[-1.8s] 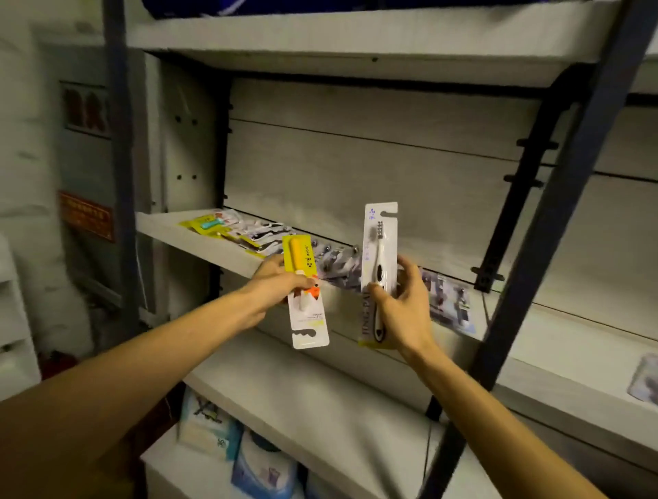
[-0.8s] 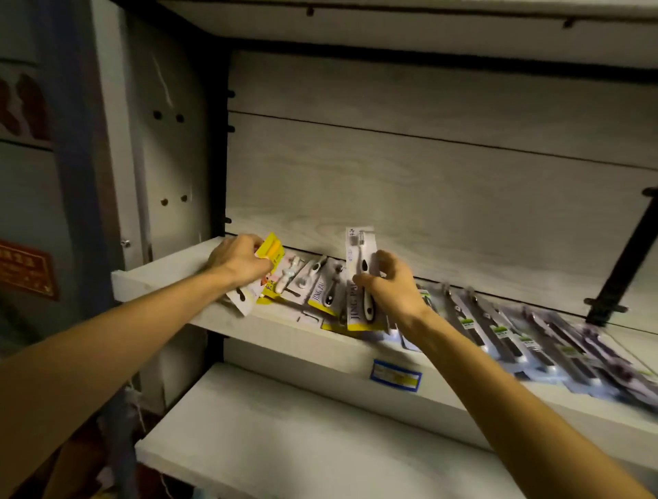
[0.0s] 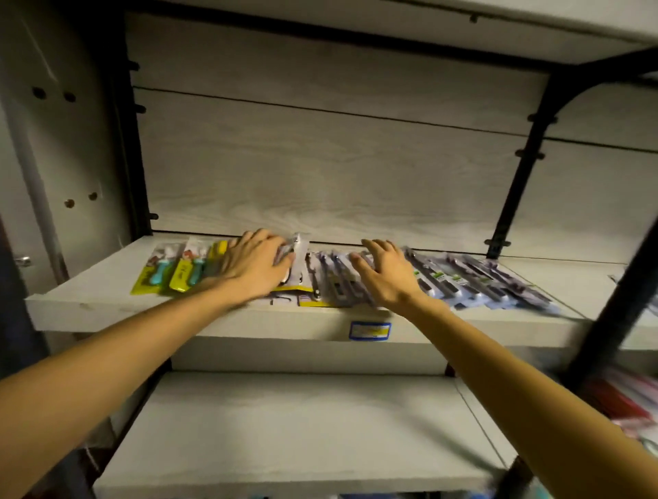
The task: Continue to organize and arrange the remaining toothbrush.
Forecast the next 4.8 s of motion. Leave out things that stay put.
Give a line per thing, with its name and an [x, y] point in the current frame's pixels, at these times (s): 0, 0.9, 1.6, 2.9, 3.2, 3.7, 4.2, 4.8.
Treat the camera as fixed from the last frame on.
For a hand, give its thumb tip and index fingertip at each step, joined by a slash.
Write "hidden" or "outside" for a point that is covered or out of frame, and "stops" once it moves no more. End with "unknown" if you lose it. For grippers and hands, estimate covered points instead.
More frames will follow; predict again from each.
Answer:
left hand: [294, 250]/[286, 243] outside outside outside outside outside outside outside
right hand: [353, 252]/[364, 238] outside outside outside outside outside outside outside

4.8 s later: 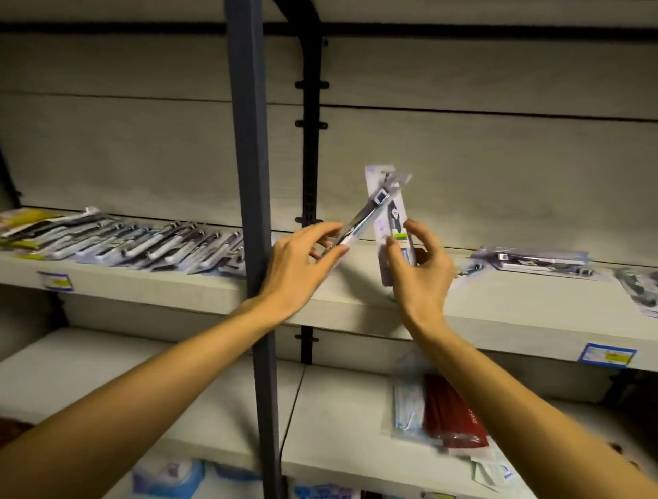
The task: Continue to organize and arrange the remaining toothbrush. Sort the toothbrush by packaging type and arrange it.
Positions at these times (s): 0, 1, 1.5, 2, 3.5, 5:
dark blue toothbrush in lavender pack: [360, 221] [86, 219] [84, 215] [76, 243] hidden hidden
dark blue toothbrush in lavender pack: [391, 226] [139, 219] [134, 204] [111, 236] hidden hidden
purple toothbrush in lavender pack: [416, 285] [416, 285] [416, 285] [416, 285] [416, 285] [441, 229]
purple toothbrush in lavender pack: [537, 257] [537, 257] [537, 257] [537, 257] [537, 257] [557, 202]
left hand: [345, 248]/[339, 223] [81, 233]/[79, 233] [82, 216]/[79, 216] [88, 216]/[92, 219] [389, 330]/[383, 302] [490, 179]/[469, 181]
right hand: [392, 239]/[402, 225] [131, 245]/[139, 217] [124, 207]/[131, 197] [105, 233]/[112, 233] [453, 342]/[468, 304] [578, 195]/[573, 191]

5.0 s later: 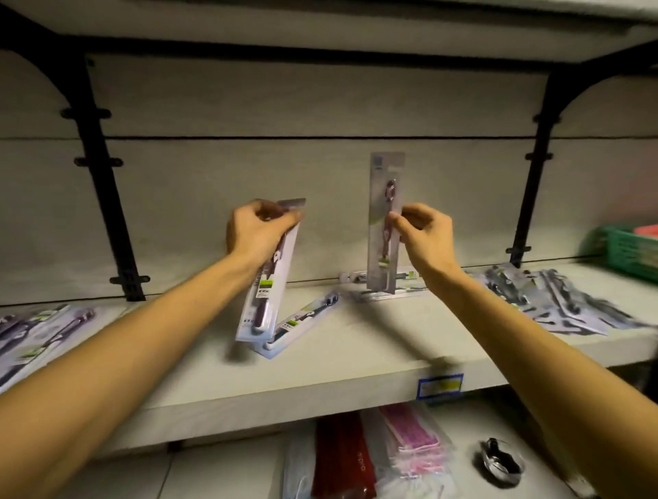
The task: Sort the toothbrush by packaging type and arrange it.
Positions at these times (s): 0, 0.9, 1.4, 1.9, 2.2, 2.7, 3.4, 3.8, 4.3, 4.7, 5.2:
purple toothbrush in lavender pack: [269, 272] [316, 304] [47, 413] outside outside [19, 335] outside outside outside outside hidden
purple toothbrush in lavender pack: [386, 223] [377, 282] [82, 343] outside outside [9, 341] outside outside outside hidden hidden
left hand: [303, 211]/[287, 214] [321, 260]/[298, 224] [49, 349]/[71, 313] outside outside outside outside outside outside/[34, 444] [245, 349]/[254, 326] [331, 298]/[318, 291]
right hand: [392, 218]/[389, 213] [392, 251]/[381, 251] [135, 288]/[123, 293] outside outside [22, 295]/[41, 301] outside outside outside/[120, 461] [352, 366]/[364, 340] [412, 298]/[424, 293]

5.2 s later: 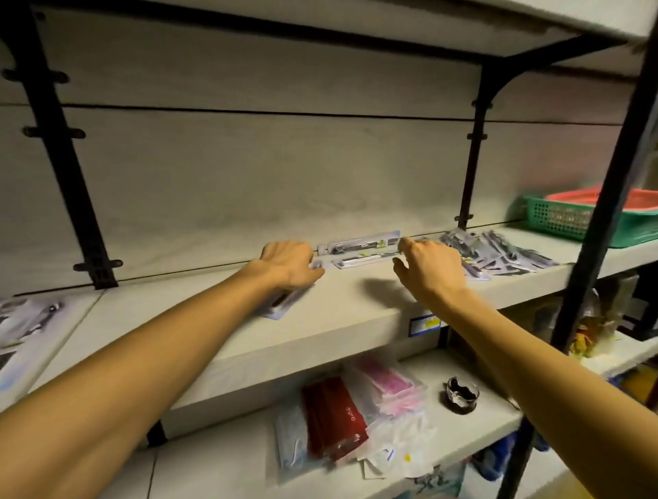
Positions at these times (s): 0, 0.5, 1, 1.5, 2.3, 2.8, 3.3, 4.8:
dark blue toothbrush in lavender pack: [289, 295] [295, 293] [301, 299] [316, 277] [321, 266] [341, 235] [382, 238] [368, 262]
green toothbrush in lavender pack: [360, 245] [360, 245] [353, 245] [370, 217] [379, 200] [394, 201] [425, 217] [555, 223]
green toothbrush in lavender pack: [367, 260] [367, 260] [367, 260] [367, 260] [367, 260] [367, 260] [367, 260] [384, 246]
left hand: [322, 263]/[307, 260] [320, 261]/[305, 259] [325, 261]/[302, 265] [332, 237]/[315, 248] [330, 227]/[311, 235] [342, 203]/[326, 195] [375, 210]/[372, 196] [346, 244]/[343, 227]
right hand: [396, 255]/[405, 250] [362, 235]/[366, 229] [355, 239]/[357, 230] [367, 221]/[369, 211] [354, 196]/[359, 192] [373, 175]/[384, 174] [408, 210]/[410, 194] [407, 238]/[412, 235]

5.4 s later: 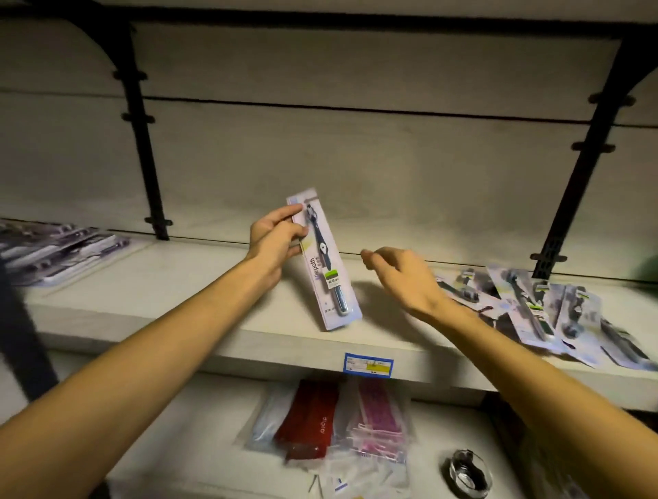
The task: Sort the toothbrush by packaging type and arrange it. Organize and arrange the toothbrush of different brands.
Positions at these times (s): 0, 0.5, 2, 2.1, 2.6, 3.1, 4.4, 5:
dark blue toothbrush in lavender pack: [324, 259] [83, 254] outside outside outside hidden hidden hidden
green toothbrush in lavender pack: [527, 305] hidden hidden hidden hidden hidden [474, 299] [494, 302]
green toothbrush in lavender pack: [432, 285] [409, 287] [409, 287] [409, 287] [409, 287] [409, 287] [413, 279] [410, 275]
left hand: [304, 236]/[304, 210] [97, 261]/[108, 218] outside outside outside [5, 352]/[52, 306] [393, 282]/[401, 259] [427, 288]/[419, 271]
right hand: [363, 255]/[367, 270] [166, 294]/[187, 293] outside outside outside [77, 359]/[122, 308] [456, 290]/[464, 279] [454, 270]/[447, 264]

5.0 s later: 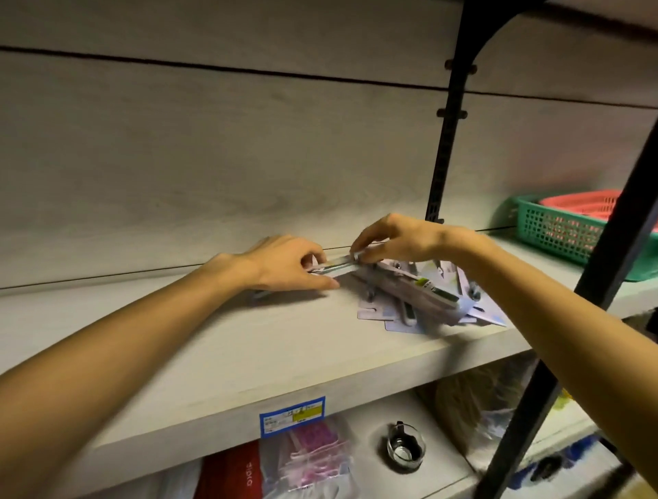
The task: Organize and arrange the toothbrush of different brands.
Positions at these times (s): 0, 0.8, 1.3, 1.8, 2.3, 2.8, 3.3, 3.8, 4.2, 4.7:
green toothbrush in lavender pack: [411, 285] [367, 282] [330, 308] [333, 308] [332, 314] [313, 306] [304, 296] [306, 309] stops
green toothbrush in lavender pack: [317, 274] [310, 291] [315, 301] [316, 306] [304, 320] [277, 315] [269, 307] [272, 315] stops
green toothbrush in lavender pack: hidden hidden [358, 286] [358, 286] [358, 286] [357, 292] [359, 273] [352, 277] [342, 296] [328, 301]
left hand: [339, 285]/[324, 264] [302, 266]/[298, 243] [294, 266]/[298, 252] [336, 276]/[320, 260] [329, 275]/[313, 270] [303, 262]/[293, 260] [294, 248]/[287, 244] [308, 257]/[301, 255] [306, 259]/[298, 257] [306, 270]/[302, 255]
right hand: [363, 258]/[354, 252] [354, 245]/[368, 256] [337, 250]/[339, 261] [354, 261]/[358, 252] [342, 265]/[350, 253] [336, 293]/[345, 288] [408, 268]/[391, 257] [399, 248]/[371, 258] [345, 259]/[321, 266] [373, 275]/[393, 271]

